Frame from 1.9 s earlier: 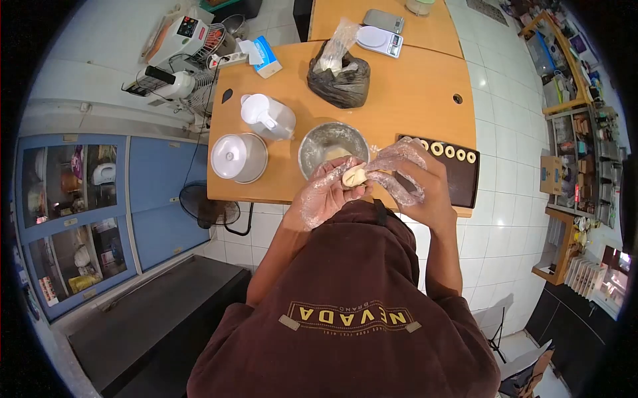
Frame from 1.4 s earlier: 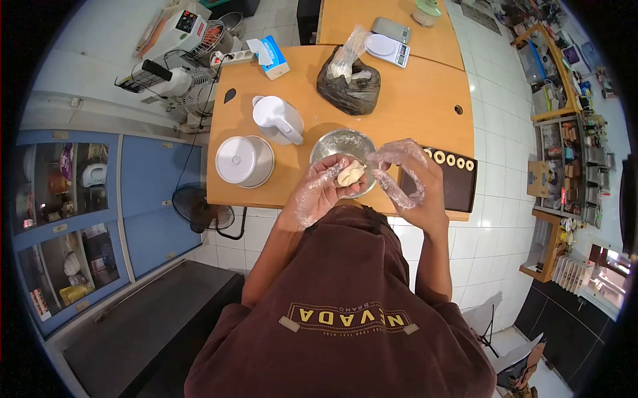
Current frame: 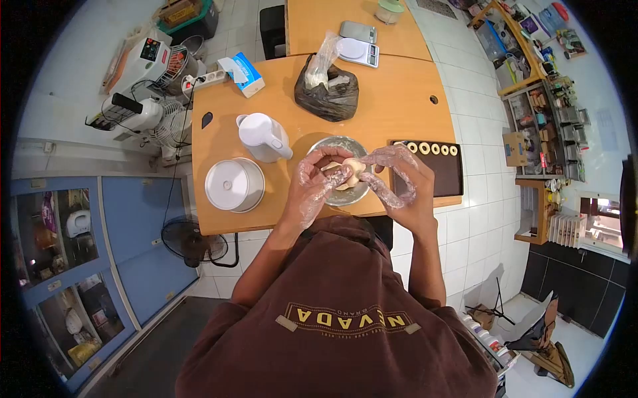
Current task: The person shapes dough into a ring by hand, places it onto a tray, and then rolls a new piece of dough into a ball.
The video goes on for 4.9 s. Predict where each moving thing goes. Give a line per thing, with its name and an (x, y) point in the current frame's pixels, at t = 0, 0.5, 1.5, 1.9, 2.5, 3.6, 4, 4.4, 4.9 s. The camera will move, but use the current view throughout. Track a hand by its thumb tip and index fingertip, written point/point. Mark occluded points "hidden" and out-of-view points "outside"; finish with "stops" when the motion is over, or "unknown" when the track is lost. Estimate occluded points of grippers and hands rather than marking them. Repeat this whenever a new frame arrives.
small piece of pale dough: (353, 167) (353, 169) (357, 168) (357, 170) (349, 169) (350, 163) (356, 172) (355, 178) (357, 187)
left hand: (345, 170)/(347, 154) (346, 171)/(344, 155) (351, 173)/(349, 154) (352, 174)/(351, 155) (337, 170)/(348, 156) (351, 176)/(344, 151) (349, 174)/(356, 155) (347, 186)/(357, 159) (351, 200)/(358, 168)
right hand: (368, 175)/(371, 161) (370, 173)/(371, 164) (376, 178)/(376, 168) (373, 180)/(376, 171) (364, 185)/(369, 169) (369, 175)/(373, 164) (369, 185)/(372, 166) (371, 192)/(372, 166) (367, 202)/(371, 182)

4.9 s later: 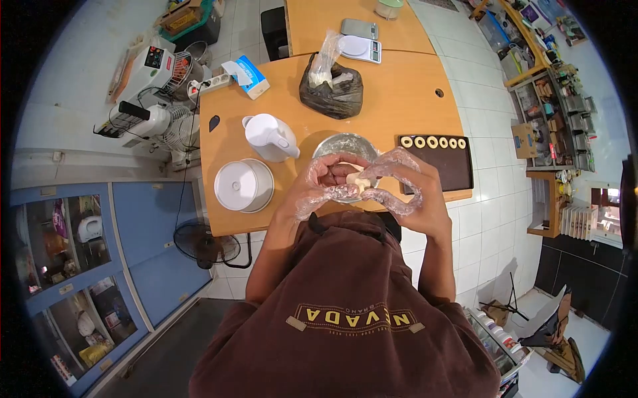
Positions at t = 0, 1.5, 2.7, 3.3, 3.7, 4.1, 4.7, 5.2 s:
small piece of pale dough: (360, 181) (354, 169) (357, 173) (353, 179) stops
left hand: (354, 194)/(361, 162) (344, 175)/(353, 156) (341, 175)/(356, 159) (337, 181)/(350, 166) (346, 183)/(357, 168) (348, 186)/(359, 168) (359, 189)/(354, 164) (354, 187)/(360, 166)
right hand: (370, 195)/(373, 175) (369, 193)/(370, 161) (374, 186)/(373, 164) (369, 192)/(368, 167) (372, 184)/(373, 173) (377, 192)/(374, 173) (376, 184)/(377, 169) (378, 192)/(375, 177)

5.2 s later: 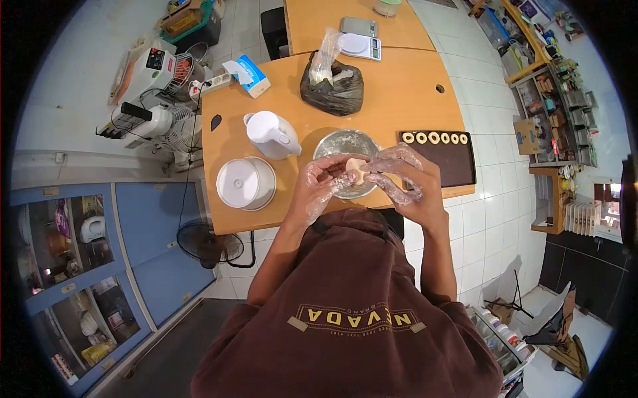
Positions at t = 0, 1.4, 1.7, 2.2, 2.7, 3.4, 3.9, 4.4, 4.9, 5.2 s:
small piece of pale dough: (356, 169) (346, 163) (335, 165) (359, 164) (395, 152) (408, 166) (404, 163) (403, 158) (408, 161) (406, 155)
left hand: (354, 177)/(360, 157) (310, 133)/(356, 124) (311, 125)/(360, 117) (317, 130)/(371, 108) (360, 120)/(398, 99) (356, 129)/(395, 95) (354, 136)/(397, 98) (366, 123)/(400, 99) (372, 120)/(414, 101) (371, 117)/(406, 93)
right hand: (378, 182)/(374, 167) (367, 176)/(357, 153) (358, 185)/(348, 158) (358, 167)/(387, 114) (394, 152)/(402, 121) (402, 171)/(422, 121) (400, 163)/(420, 114) (406, 151)/(424, 112) (407, 149)/(433, 107) (405, 144)/(428, 113)

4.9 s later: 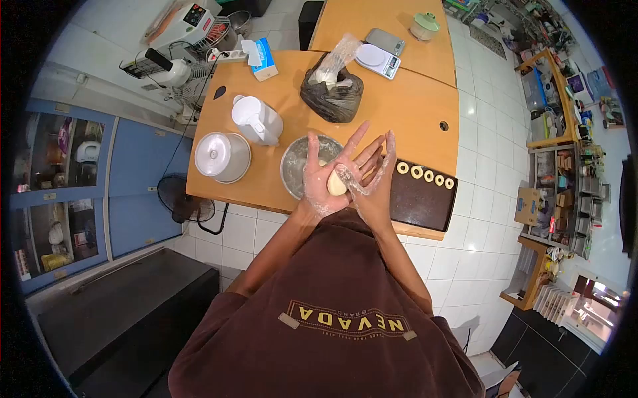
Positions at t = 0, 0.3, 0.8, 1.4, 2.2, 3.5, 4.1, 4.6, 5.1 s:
small piece of pale dough: (337, 182) (339, 175) (344, 178) (342, 170) (341, 173) (323, 175) (331, 171) (327, 174) (336, 167)
left hand: (307, 132)/(368, 124) (305, 128)/(360, 114) (302, 133)/(364, 121) (295, 128)/(356, 111) (289, 130)/(353, 109) (279, 131)/(339, 105) (284, 129)/(347, 104) unknown
right hand: (340, 170)/(391, 136) (344, 164)/(387, 141) (330, 176)/(385, 140) (325, 177)/(376, 139) (338, 176)/(387, 139) (334, 171)/(368, 147) (332, 166)/(364, 147) (321, 176)/(359, 140) (337, 162)/(369, 140)

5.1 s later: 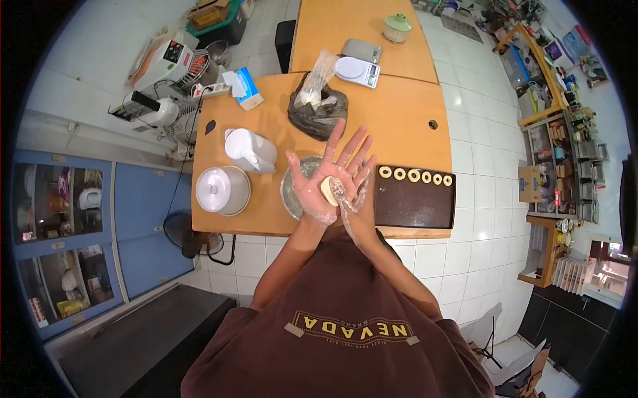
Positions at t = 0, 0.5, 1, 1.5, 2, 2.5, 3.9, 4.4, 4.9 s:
small piece of pale dough: (332, 190) (322, 189) (293, 196) (273, 192) (272, 185) (275, 188) (265, 184) (284, 172) (284, 182)
left hand: (284, 151)/(343, 123) (279, 148)/(342, 130) (255, 156)/(312, 142) (239, 149)/(290, 135) (234, 145)/(283, 127) (238, 144)/(292, 131) (234, 144)/(282, 129) (277, 181)/(281, 166) (275, 179)/(281, 170)
right hand: (332, 185)/(360, 158) (321, 187)/(352, 163) (288, 199)/(317, 174) (268, 191)/(309, 163) (270, 182)/(309, 160) (279, 182)/(318, 159) (266, 193)/(278, 170) (283, 180)/(291, 164) (287, 183)/(289, 176)

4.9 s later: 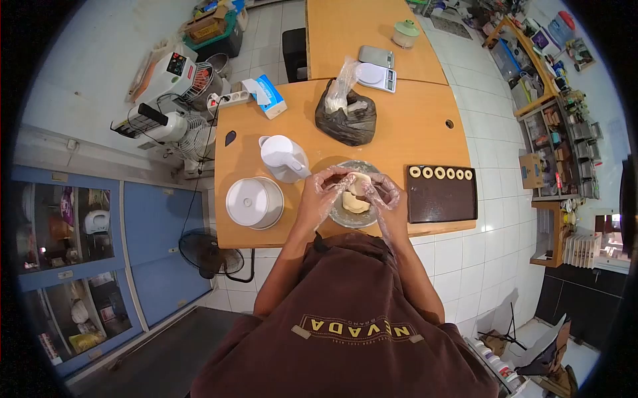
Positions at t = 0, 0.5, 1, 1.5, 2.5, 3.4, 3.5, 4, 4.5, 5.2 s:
small piece of pale dough: (359, 183) (359, 184) (361, 179) (361, 181) (352, 179) (356, 179) (356, 179) (362, 176) (347, 178) (353, 189)

